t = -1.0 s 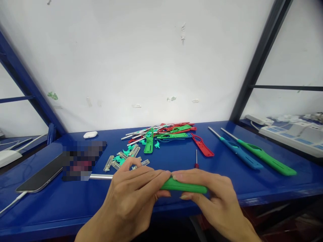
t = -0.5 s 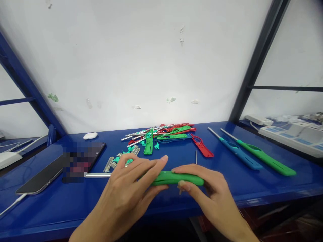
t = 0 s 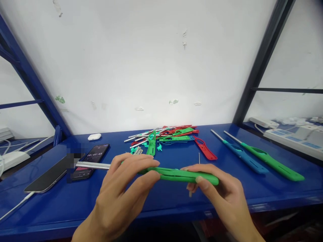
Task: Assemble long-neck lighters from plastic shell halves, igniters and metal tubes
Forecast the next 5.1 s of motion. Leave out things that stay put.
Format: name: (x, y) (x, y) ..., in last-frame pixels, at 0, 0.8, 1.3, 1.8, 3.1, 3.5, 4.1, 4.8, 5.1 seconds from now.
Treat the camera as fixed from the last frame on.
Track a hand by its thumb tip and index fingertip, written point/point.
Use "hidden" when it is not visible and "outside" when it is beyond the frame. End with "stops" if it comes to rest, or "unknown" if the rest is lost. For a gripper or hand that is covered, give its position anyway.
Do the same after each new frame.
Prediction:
green long-neck lighter: (157, 173) (159, 174) (160, 173) (161, 174) (164, 194) (164, 195) (162, 177) (166, 174) (169, 172)
left hand: (150, 172)/(159, 177) (144, 174)/(158, 181) (149, 176)/(162, 184) unknown
right hand: (193, 177)/(186, 173) (191, 183)/(185, 174) (193, 184)/(187, 173) (195, 185)/(190, 175) (182, 209)/(182, 192) (190, 204)/(181, 194) (187, 181)/(186, 173) (189, 170)/(185, 175) (189, 164)/(191, 180)

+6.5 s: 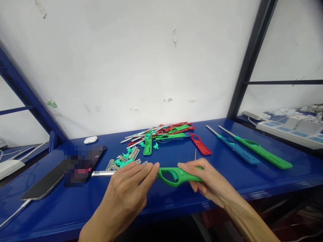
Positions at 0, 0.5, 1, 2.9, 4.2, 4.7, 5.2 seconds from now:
green long-neck lighter: (165, 175) (159, 179) (164, 177) (170, 164) (173, 158) (172, 157) (171, 160)
left hand: (142, 173)/(162, 169) (147, 178)/(153, 172) (147, 175)/(157, 179) (159, 186)/(177, 176) (161, 186)/(177, 182) (162, 187)/(175, 182) (158, 184)/(171, 181)
right hand: (178, 163)/(183, 180) (177, 180)/(174, 176) (183, 176)/(175, 173) (180, 178)/(183, 151) (183, 172)/(185, 152) (186, 172)/(187, 154) unknown

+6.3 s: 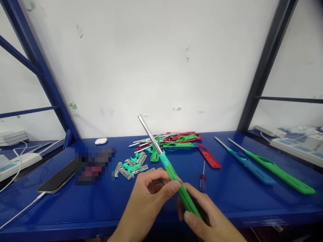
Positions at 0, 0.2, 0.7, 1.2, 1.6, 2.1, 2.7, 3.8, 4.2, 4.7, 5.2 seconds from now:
green long-neck lighter: (172, 174) (172, 173) (168, 176) (162, 186) (166, 182) (164, 184) (166, 184) (166, 190) (163, 190) (161, 184) (162, 180)
left hand: (184, 182)/(183, 190) (178, 176)/(175, 185) (185, 192)/(183, 183) (183, 209)/(182, 196) (184, 196)/(185, 188) (182, 193)/(182, 188) (181, 191)/(182, 187) (193, 207)/(193, 200) (187, 201)/(186, 198) (184, 196)/(182, 193) (182, 193)/(182, 184)
right hand: (181, 207)/(171, 191) (176, 197)/(169, 200) (175, 202)/(180, 224) (183, 207)/(184, 215) (186, 205)/(193, 226) (186, 210)/(185, 217) (191, 211)/(189, 224) (190, 214)/(196, 237) (189, 221)/outside (188, 217)/(189, 240) (195, 210)/(194, 229)

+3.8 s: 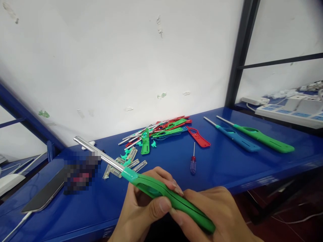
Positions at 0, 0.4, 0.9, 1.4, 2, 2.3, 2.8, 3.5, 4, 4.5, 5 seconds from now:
green long-neck lighter: (146, 186) (143, 186) (142, 181) (141, 177) (135, 183) (140, 172) (144, 171) (170, 161) (172, 159) (171, 159) (169, 159)
left hand: (171, 200)/(172, 191) (164, 195)/(165, 191) (162, 190)/(162, 185) (161, 187)/(162, 176) (168, 198)/(164, 190) (151, 172)/(160, 160) (151, 159)/(152, 178) (166, 168)/(161, 159) (193, 192)/(180, 160) (196, 200)/(169, 153) (186, 210)/(170, 151)
right hand: (174, 204)/(184, 222) (172, 213)/(182, 229) (172, 207)/(179, 225) (176, 200)/(180, 216) (173, 213)/(165, 212) (176, 180)/(166, 215) (174, 175)/(154, 186) (177, 175)/(175, 151) (176, 170)/(175, 147) (181, 162)/(175, 147) (179, 173)/(173, 149)

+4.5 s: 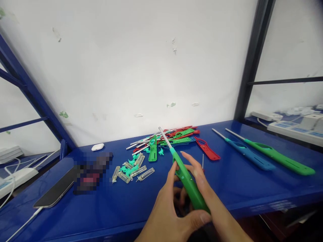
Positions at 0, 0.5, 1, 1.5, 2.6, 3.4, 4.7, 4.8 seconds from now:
green long-neck lighter: (181, 168) (180, 168) (175, 163) (152, 156) (153, 151) stops
left hand: (209, 215)/(178, 162) (197, 225)/(180, 160) (188, 200)/(174, 161) (155, 168)/(157, 167) (160, 169)/(153, 163) (163, 171)/(155, 168) (160, 173)/(151, 171) (161, 173)/(155, 168)
right hand: (193, 172)/(185, 156) (192, 183)/(184, 159) (185, 189)/(187, 154) (195, 169)/(193, 154) (195, 173)/(193, 157) (193, 173)/(188, 164) (193, 173)/(187, 168) (192, 174)/(187, 168)

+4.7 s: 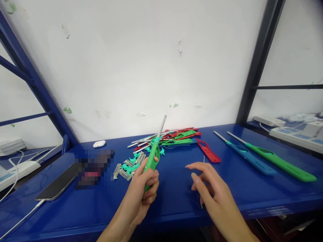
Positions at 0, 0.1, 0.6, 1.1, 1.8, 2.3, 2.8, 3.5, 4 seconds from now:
green long-neck lighter: (154, 152) (156, 152) (159, 152) (159, 154) (169, 175) (167, 173) stops
small screwdriver with red translucent handle: (204, 161) (204, 161) (204, 161) (204, 161) (204, 161) (204, 161) (204, 161) (194, 173) (190, 172)
left hand: (162, 172)/(153, 170) (163, 172)/(157, 166) (164, 175)/(159, 169) (165, 177)/(161, 169) (168, 186)/(168, 183) (142, 167)/(147, 166) (133, 174)/(135, 175) (126, 176)/(128, 181) (141, 169)/(138, 177)
right hand: (194, 174)/(188, 168) (193, 174)/(188, 168) (193, 174)/(187, 168) (193, 173)/(187, 169) (190, 176)/(184, 176) (191, 178)/(184, 179) (201, 171)/(197, 167) (189, 182)/(195, 176) (204, 174)/(202, 168)

